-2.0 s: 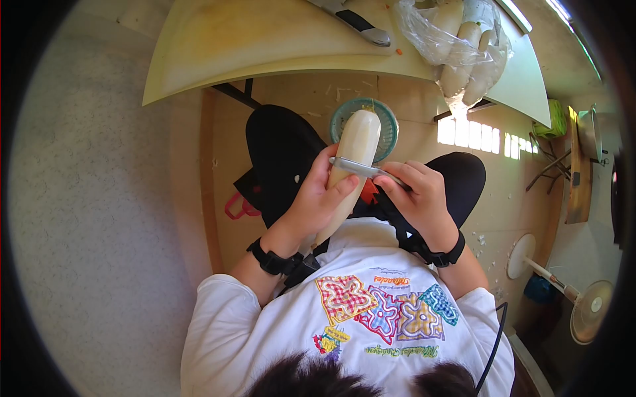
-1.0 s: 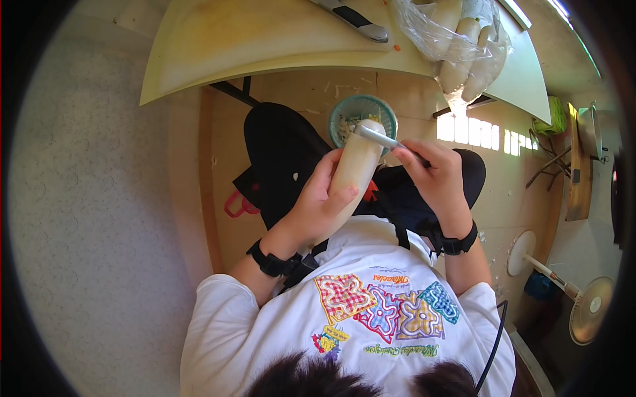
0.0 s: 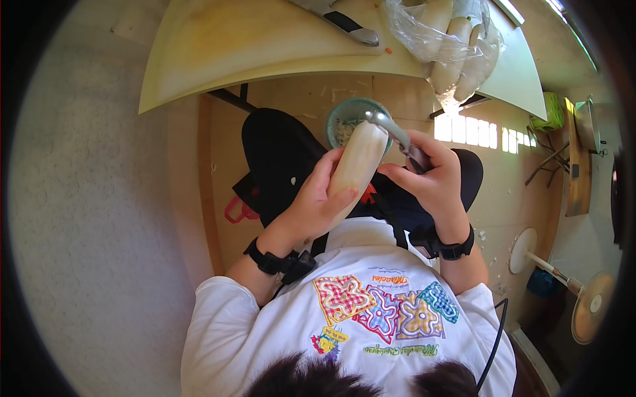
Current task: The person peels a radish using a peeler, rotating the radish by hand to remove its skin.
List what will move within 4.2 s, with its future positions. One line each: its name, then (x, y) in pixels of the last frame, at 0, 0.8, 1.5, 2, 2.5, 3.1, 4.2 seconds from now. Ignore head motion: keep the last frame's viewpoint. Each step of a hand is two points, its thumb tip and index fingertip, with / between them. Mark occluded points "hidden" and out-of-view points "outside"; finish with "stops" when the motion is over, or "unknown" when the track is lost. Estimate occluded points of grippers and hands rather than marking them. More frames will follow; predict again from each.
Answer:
white daikon radish: (353, 177) (350, 179) (335, 169) (338, 167) (342, 167) (342, 167) (343, 182)
metal vegetable peeler: (399, 136) (372, 146) (438, 119) (410, 126) (361, 175) (363, 178) (370, 180)
left hand: (358, 188)/(349, 148) (356, 191)/(352, 149) (340, 179)/(333, 142) (346, 184)/(336, 138) (358, 186)/(347, 134) (358, 191)/(344, 133) (350, 184)/(343, 151)
right hand: (385, 168)/(395, 138) (372, 161)/(372, 142) (419, 136)/(422, 127) (407, 140)/(415, 126) (371, 185)/(373, 174) (372, 187)/(374, 174) (377, 189)/(382, 176)

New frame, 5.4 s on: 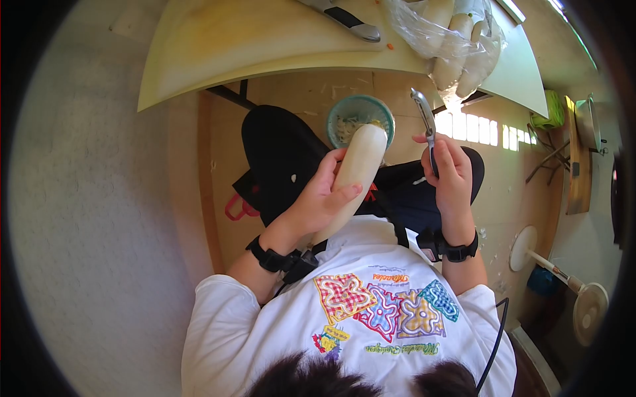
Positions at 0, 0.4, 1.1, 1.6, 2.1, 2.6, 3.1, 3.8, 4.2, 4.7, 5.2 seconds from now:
white daikon radish: (354, 180) (358, 182) (357, 184) (358, 187) (333, 168) (336, 140) (358, 125) (366, 189) (360, 161) (359, 171) (358, 171)
metal vegetable peeler: (428, 125) (386, 150) (384, 152) (396, 145) (437, 95) (433, 145) (443, 142) (422, 109) (472, 153) (382, 196) (379, 189)
left hand: (361, 187)/(355, 151) (371, 190)/(363, 151) (373, 215)/(361, 154) (372, 214)/(363, 157) (344, 181)/(333, 137) (348, 150)/(337, 117) (302, 120)/(351, 96) (351, 153)/(387, 198) (341, 149)/(375, 173) (349, 141)/(378, 164) (344, 135)/(376, 168)
right hand: (421, 150)/(417, 137) (378, 176)/(388, 144) (376, 171)/(382, 157) (381, 163)/(387, 157) (425, 113)/(427, 109) (390, 180)/(411, 168) (399, 176)/(430, 170) (421, 169)/(439, 140) (431, 135)/(450, 150) (392, 204)/(389, 187) (387, 196)/(385, 180)

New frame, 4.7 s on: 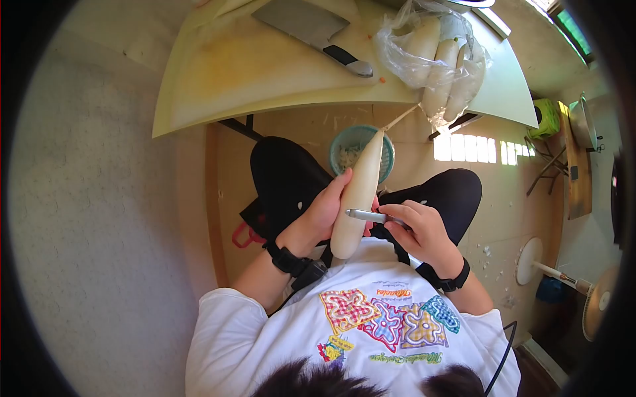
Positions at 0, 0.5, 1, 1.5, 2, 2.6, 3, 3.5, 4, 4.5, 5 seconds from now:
white daikon radish: (358, 197) (357, 196) (355, 199) (353, 199) (352, 197) (352, 204) (357, 211) (358, 216) (367, 216) (359, 205) (363, 202)
metal vegetable peeler: (379, 217) (376, 212) (375, 201) (370, 206) (369, 201) (380, 187) (394, 175) (404, 167) (404, 159) (445, 169) (395, 178)
left hand: (348, 170)/(375, 189) (343, 165)/(373, 193) (334, 177)/(369, 174) (365, 214)/(365, 172) (364, 210)/(365, 170) (367, 217)/(369, 187) (367, 232)/(374, 190) (367, 241)/(374, 193) (369, 249)/(382, 195) (366, 234)/(374, 184) (380, 227)/(374, 175)
right hand: (389, 224)/(385, 210) (384, 218)/(381, 203) (383, 210)/(380, 194) (381, 214)/(378, 198) (380, 209)/(378, 194) (388, 196)/(388, 184) (399, 185)/(400, 173) (408, 177)/(411, 166) (411, 171)/(413, 166) (425, 179)/(427, 177) (377, 211)/(394, 152)

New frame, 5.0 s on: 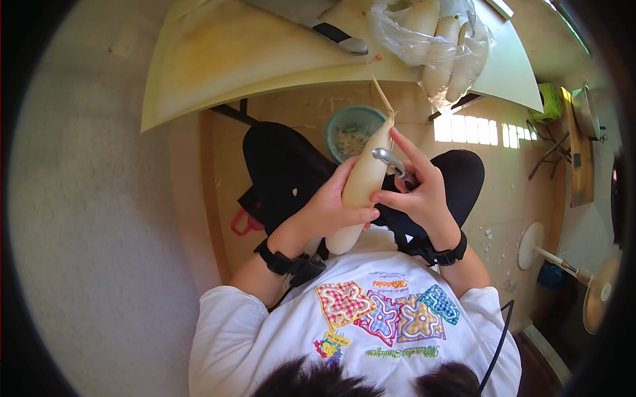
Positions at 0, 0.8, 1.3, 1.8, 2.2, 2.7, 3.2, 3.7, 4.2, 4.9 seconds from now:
white daikon radish: (360, 189) (352, 191) (345, 191) (343, 190) (344, 188) (347, 197) (349, 202) (349, 205) (352, 212) (354, 195)
metal vegetable peeler: (394, 163) (427, 161) (428, 131) (384, 183) (365, 205) (376, 182) (381, 169) (386, 168) (399, 153) (410, 132)
left hand: (378, 216)/(371, 159) (364, 217)/(364, 163) (335, 181)/(358, 166) (330, 173)/(353, 161) (327, 166)/(351, 157) (333, 173)/(357, 165) (339, 179)/(358, 162) (340, 182)/(359, 165) (346, 194)/(364, 172) (339, 181)/(366, 166)
right hand: (375, 199)/(392, 134) (390, 177)/(394, 163) (408, 151)/(416, 137) (393, 191)/(388, 185) (372, 213)/(377, 200) (382, 193)/(385, 181) (387, 182)/(393, 173) (392, 179)/(396, 173) (403, 162)/(406, 158) (414, 145)/(417, 144)

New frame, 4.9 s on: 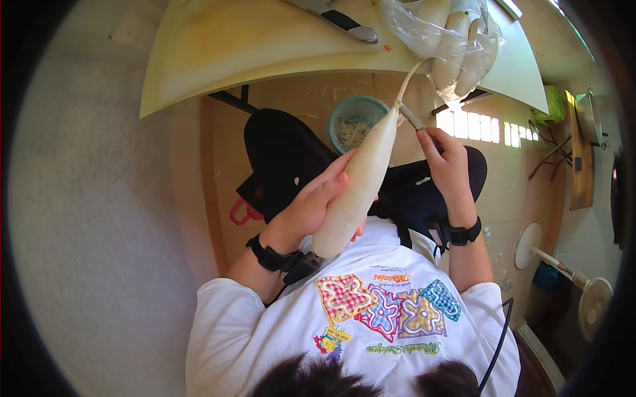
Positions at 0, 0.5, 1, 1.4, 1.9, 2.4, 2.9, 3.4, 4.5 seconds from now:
white daikon radish: (359, 187) (342, 167) (358, 171) (353, 169) (345, 168) (362, 168) (356, 169) (365, 173) (355, 169)
metal vegetable peeler: (416, 124) (418, 131) (408, 140) (418, 143) (417, 146) (408, 154) (411, 148) (406, 163) (416, 147)
left hand: (345, 171)/(371, 156) (339, 169)/(360, 145) (362, 192)/(374, 157) (356, 186)/(367, 153) (352, 176)/(362, 152) (363, 197)/(378, 156) (362, 194)/(370, 155) (365, 200)/(381, 161) (354, 187)/(373, 154)
right hand: (419, 137)/(423, 137) (423, 152)/(418, 152) (412, 156)/(405, 157) (421, 156)/(410, 160) (423, 158)/(409, 165) (414, 163)/(401, 169) (417, 160)/(403, 167) (409, 163)/(396, 171) (420, 161)/(406, 164)

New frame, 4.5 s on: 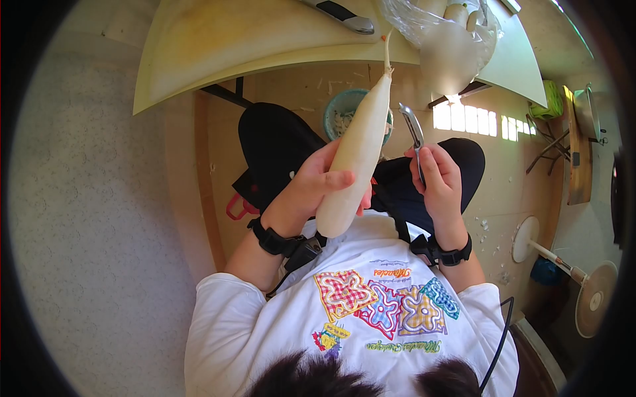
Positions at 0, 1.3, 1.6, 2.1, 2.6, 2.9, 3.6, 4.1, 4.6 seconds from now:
white daikon radish: (356, 158) (337, 162) (339, 158) (345, 158) (350, 160) (348, 162) (353, 179) (354, 186) (354, 186)
metal vegetable peeler: (416, 137) (408, 112) (375, 178) (372, 174) (383, 159) (382, 158) (402, 142) (409, 133) (412, 129)
left hand: (355, 175)/(373, 143) (313, 136)/(365, 150) (317, 130)/(363, 152) (326, 130)/(366, 146) (331, 129)/(373, 159) (332, 133)/(371, 160) (340, 152)/(371, 162) (341, 162)/(373, 167) (340, 162)/(373, 171)
right hand: (421, 151)/(407, 154) (406, 136)/(405, 124) (384, 187)/(384, 170) (378, 186)/(380, 169) (387, 172)/(391, 155) (388, 168)/(394, 153) (403, 158)/(408, 147) (408, 150)/(414, 142) (411, 143)/(415, 136)

